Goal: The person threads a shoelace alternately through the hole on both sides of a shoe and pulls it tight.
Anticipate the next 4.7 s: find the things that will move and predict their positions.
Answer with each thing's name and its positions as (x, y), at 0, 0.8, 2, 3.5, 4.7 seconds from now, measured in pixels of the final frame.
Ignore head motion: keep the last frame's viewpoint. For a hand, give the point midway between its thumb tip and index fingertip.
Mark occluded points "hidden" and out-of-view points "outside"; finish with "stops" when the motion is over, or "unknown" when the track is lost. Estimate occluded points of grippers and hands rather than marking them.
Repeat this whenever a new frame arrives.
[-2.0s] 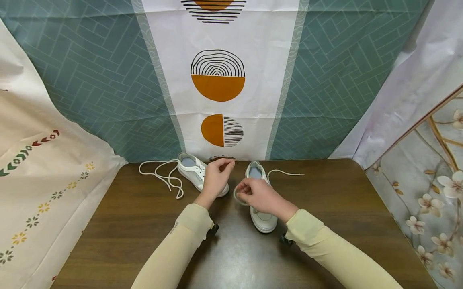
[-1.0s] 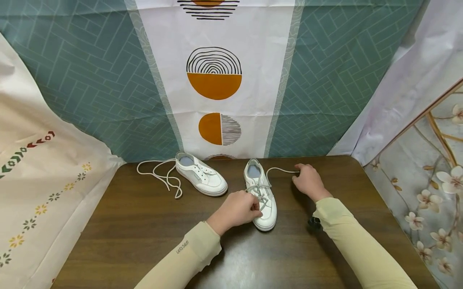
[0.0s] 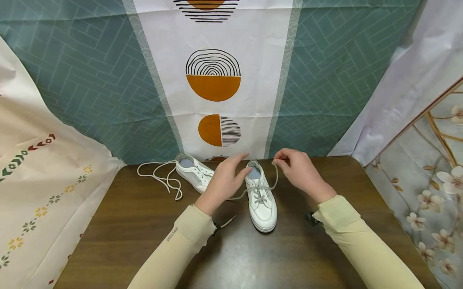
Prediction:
white shoelace: (260, 189) (258, 188) (273, 184) (265, 198) (265, 199)
left hand: (249, 162) (253, 170) (258, 183) (259, 189) (258, 188)
right hand: (273, 163) (261, 170) (312, 129) (268, 190) (264, 180)

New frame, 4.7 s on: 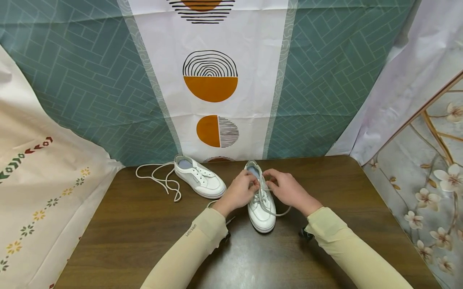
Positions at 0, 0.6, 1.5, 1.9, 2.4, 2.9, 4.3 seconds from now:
white shoelace: (263, 199) (262, 197) (256, 192) (255, 195) (255, 194) (254, 192) (252, 189)
left hand: (256, 188) (255, 186) (231, 165) (243, 182) (242, 185) (239, 169) (220, 153)
right hand: (262, 180) (256, 179) (261, 177) (268, 199) stops

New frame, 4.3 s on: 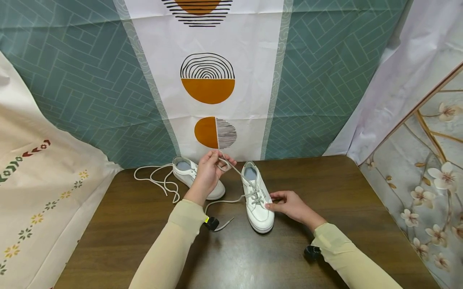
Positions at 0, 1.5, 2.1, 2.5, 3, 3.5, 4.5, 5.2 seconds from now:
white shoelace: (250, 189) (250, 189) (250, 194) (250, 193) (255, 184) (267, 179) (258, 192) (255, 193)
left hand: (218, 154) (225, 162) (238, 154) (241, 154) (241, 168) (250, 180) (245, 186) (244, 186)
right hand: (266, 202) (267, 191) (241, 184) (244, 184) (277, 148) (311, 133) (260, 169) (249, 185)

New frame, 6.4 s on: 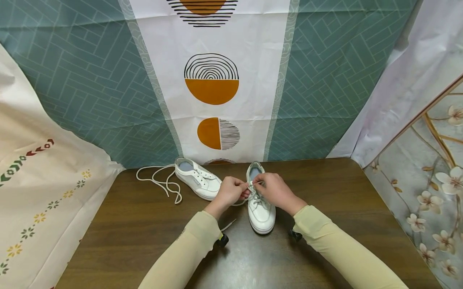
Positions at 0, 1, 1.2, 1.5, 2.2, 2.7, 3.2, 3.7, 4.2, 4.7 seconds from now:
left hand: (247, 187) (248, 187) (247, 187) (247, 187) (237, 175) (224, 168) (239, 190) (230, 169) (224, 164) (217, 163)
right hand: (251, 185) (251, 187) (249, 187) (251, 186) (270, 198) (268, 208) stops

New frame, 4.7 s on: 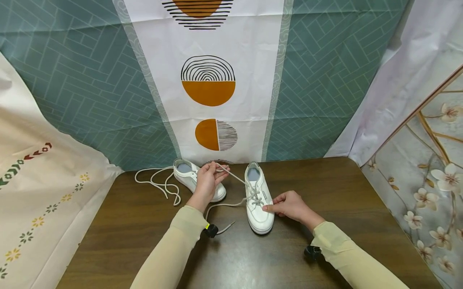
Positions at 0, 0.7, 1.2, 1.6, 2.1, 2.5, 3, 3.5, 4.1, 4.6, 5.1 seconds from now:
white shoelace: (250, 191) (249, 191) (251, 194) (251, 194) (251, 195) (251, 195) (254, 192) (255, 193) (257, 191) (261, 189) (262, 189)
left hand: (215, 164) (219, 168) (232, 191) (227, 232) (220, 232) (226, 218) (241, 187) (244, 172) (251, 170) (255, 175) (257, 178)
right hand: (267, 208) (267, 208) (266, 208) (267, 208) (267, 208) (267, 208) (267, 197) (255, 183) (257, 182) (262, 178) (263, 179)

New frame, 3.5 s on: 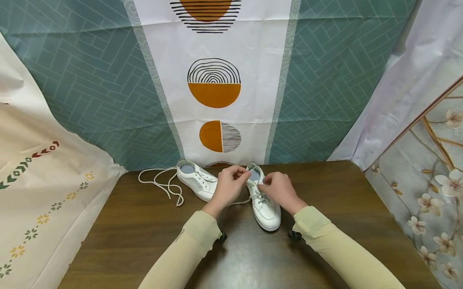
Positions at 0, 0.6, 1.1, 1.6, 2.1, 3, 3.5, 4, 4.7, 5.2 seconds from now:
white shoelace: (258, 195) (260, 193) (264, 191) (265, 191) stops
left hand: (247, 174) (254, 172) (258, 177) (261, 180) (261, 181) (262, 181) (263, 181) (260, 179) (253, 182) (252, 184)
right hand: (258, 185) (260, 184) (265, 180) (266, 181) (266, 181) (265, 181) (265, 180) (268, 179) (282, 159) (269, 180)

